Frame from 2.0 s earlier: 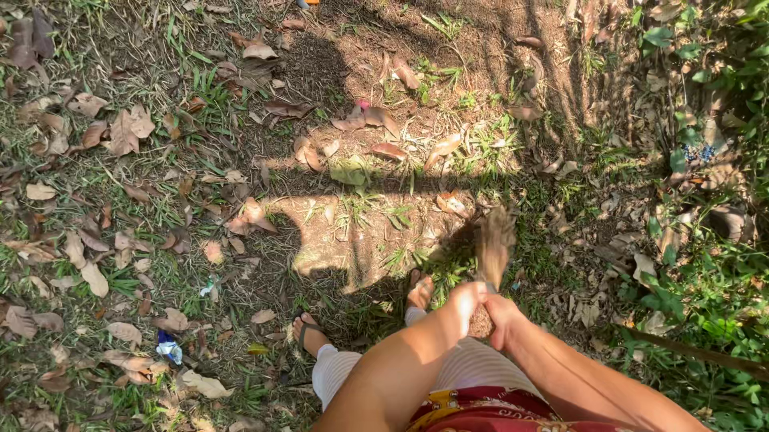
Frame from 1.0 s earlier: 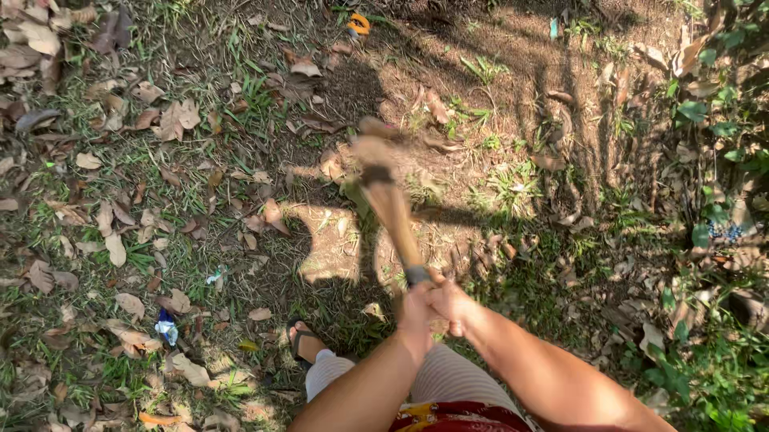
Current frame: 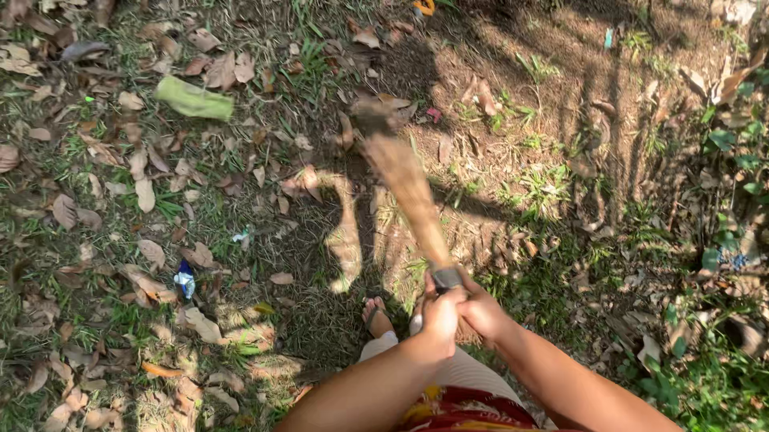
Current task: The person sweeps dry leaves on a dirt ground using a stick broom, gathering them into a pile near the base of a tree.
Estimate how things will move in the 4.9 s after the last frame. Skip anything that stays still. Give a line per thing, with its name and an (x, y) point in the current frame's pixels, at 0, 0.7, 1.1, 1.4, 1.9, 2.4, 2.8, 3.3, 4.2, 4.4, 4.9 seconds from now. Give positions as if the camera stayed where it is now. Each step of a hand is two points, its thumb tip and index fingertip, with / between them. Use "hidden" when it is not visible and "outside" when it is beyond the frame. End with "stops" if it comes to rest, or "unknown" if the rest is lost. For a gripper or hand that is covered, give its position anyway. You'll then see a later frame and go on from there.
stick broom: (421, 216) (333, 214) (334, 250) (336, 212) (390, 185) (563, 113) (482, 121) (554, 152) (458, 79) (434, 50) (363, 40)
large green leaf: (195, 98) (160, 113) stops
orange plastic piece: (424, 6) (424, 6) (424, 6) (424, 6) (424, 6) (424, 6) (424, 6) (424, 6) (424, 6) (424, 6) (353, 3)
small pink scrap: (433, 114) (433, 114) (433, 114) (433, 114) (414, 112) (389, 74) stops
left hand: (457, 293)/(433, 274) (378, 282)/(355, 265) (343, 288)/(340, 284) (385, 278)/(364, 259) (413, 209)/(401, 206) (529, 160)/(508, 155) (494, 142)/(469, 141) (555, 110)/(527, 96) (511, 114)/(511, 123) (515, 93)/(517, 105) (395, 82)/(397, 83)
right hand: (450, 307)/(448, 267) (378, 296)/(379, 256) (334, 299)/(335, 291) (375, 292)/(374, 274) (447, 206)/(449, 199) (578, 191)/(569, 178) (535, 193)/(519, 170) (563, 182)/(556, 190) (503, 150)/(490, 156) (507, 139)/(494, 125) (390, 93)/(394, 74)

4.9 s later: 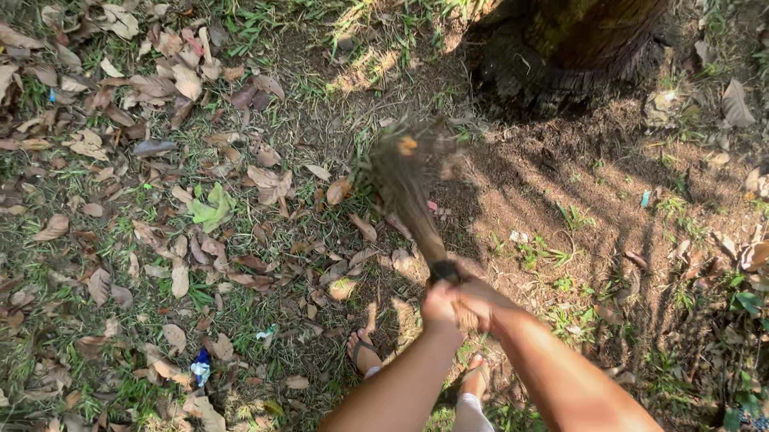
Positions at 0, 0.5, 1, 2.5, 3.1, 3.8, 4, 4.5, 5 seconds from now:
stick broom: (423, 230) (447, 271) (330, 272) (413, 329) (382, 428) (246, 398) (285, 421) (143, 381) (138, 390)
orange plastic piece: (407, 145) (245, 176) stops
left hand: (450, 280)/(450, 271) (439, 320)/(442, 319) (369, 344)/(373, 336) (406, 381)/(410, 374) outside outside outside outside outside
right hand: (445, 297)/(448, 263) (427, 326)/(426, 319) (355, 367)/(361, 332) (388, 399)/(402, 361) outside outside outside outside outside

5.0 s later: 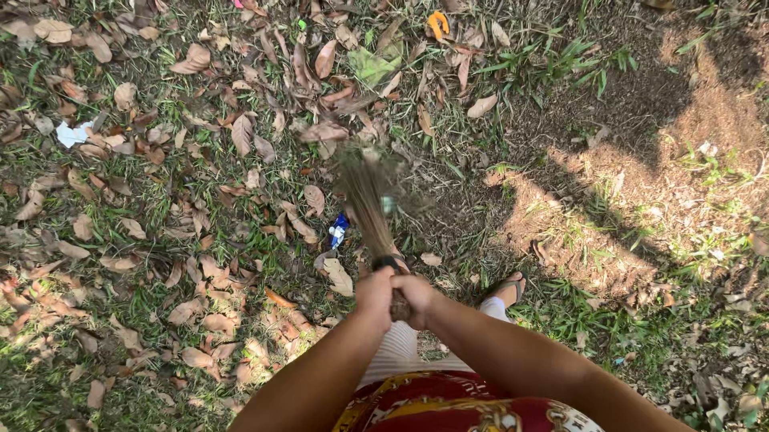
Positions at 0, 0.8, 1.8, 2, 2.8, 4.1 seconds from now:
stick broom: (374, 228) (370, 218) (359, 134) (498, 157) (487, 59) outside
large green leaf: (374, 64) (374, 64) (350, 47) (172, 78) stops
left hand: (392, 274)/(387, 270) (380, 257)/(383, 252) (413, 218)/(392, 198) (482, 225)/(462, 203) (490, 144)/(481, 129) (477, 85)/(435, 76)
right hand: (388, 283)/(382, 277) (377, 266)/(370, 268) (411, 236)/(413, 189) (465, 234)/(475, 209) (474, 162)/(485, 128) (451, 94)/(461, 67)

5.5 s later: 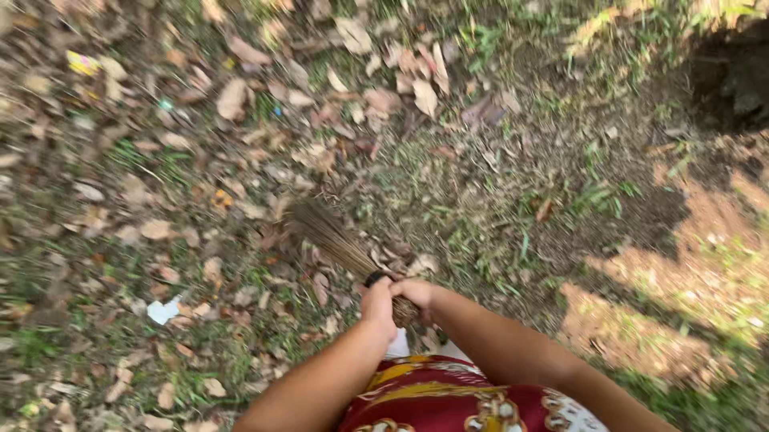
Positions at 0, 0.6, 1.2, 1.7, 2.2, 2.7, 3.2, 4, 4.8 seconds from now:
stick broom: (348, 252) (499, 189) (628, 238) (584, 211) (558, 199) (580, 222) (452, 142) (415, 109) (428, 64)
left hand: (388, 275)/(391, 278) (503, 241)/(502, 249) (629, 291)/(607, 293) (626, 279)/(589, 259) (570, 243)/(561, 239) (554, 255)/(549, 249) (498, 211)/(467, 198) (472, 157)/(460, 159) (479, 111)/(460, 100)
right hand: (388, 292)/(383, 296) (491, 258)/(483, 243) (613, 295)/(617, 276) (620, 288)/(601, 254) (567, 255)/(554, 236) (548, 260)/(553, 254) (492, 224)/(484, 194) (471, 176)/(460, 155) (478, 128)/(466, 98)

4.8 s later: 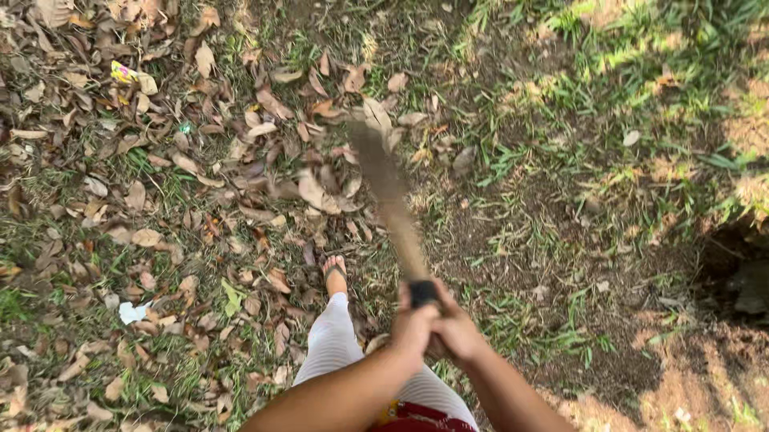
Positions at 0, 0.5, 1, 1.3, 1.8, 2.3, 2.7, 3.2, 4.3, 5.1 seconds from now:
stick broom: (402, 234) (362, 194) (429, 145) (358, 154) (384, 220) (255, 235) (404, 333) (234, 294) (290, 397) (263, 393)
left hand: (433, 302)/(424, 276) (364, 241)/(368, 238) (420, 201)/(418, 183) (363, 188)/(370, 190) (367, 277)/(369, 264) (280, 283)/(287, 283) (373, 371)/(380, 351) (265, 355)/(275, 353) outside/(276, 431) outside
right hand: (427, 322)/(430, 275) (358, 252)/(362, 244) (412, 216)/(438, 191) (353, 202)/(359, 198) (354, 280)/(375, 262) (268, 298)/(283, 271) (354, 377)/(373, 359) (248, 383)/(268, 339) outside/(252, 428) outside/(263, 416)

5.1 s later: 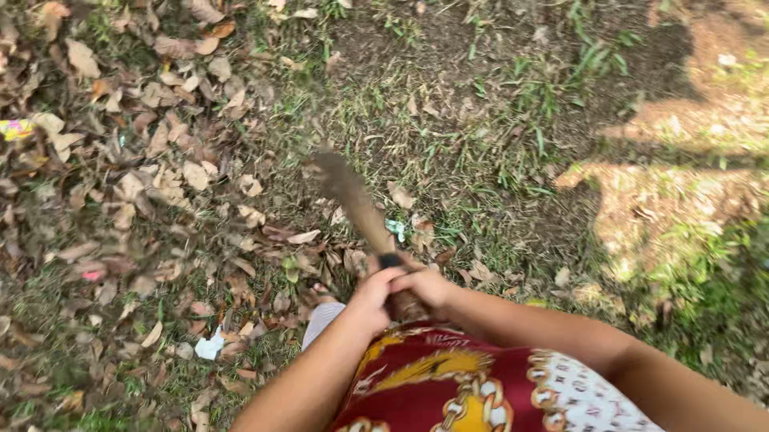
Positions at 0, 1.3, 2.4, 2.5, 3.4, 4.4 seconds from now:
stick broom: (369, 228) (329, 243) (264, 216) (201, 219) (168, 125) (79, 72)
left hand: (400, 269)/(403, 261) (323, 274)/(330, 277) (272, 257)/(280, 248) (221, 260)/(225, 257) (190, 175)/(193, 171) (149, 128)/(160, 128)
right hand: (389, 287)/(385, 254) (301, 285)/(347, 258) (248, 264)/(249, 264) (200, 267)/(199, 269) (181, 182)/(191, 179) (102, 112)/(131, 104)

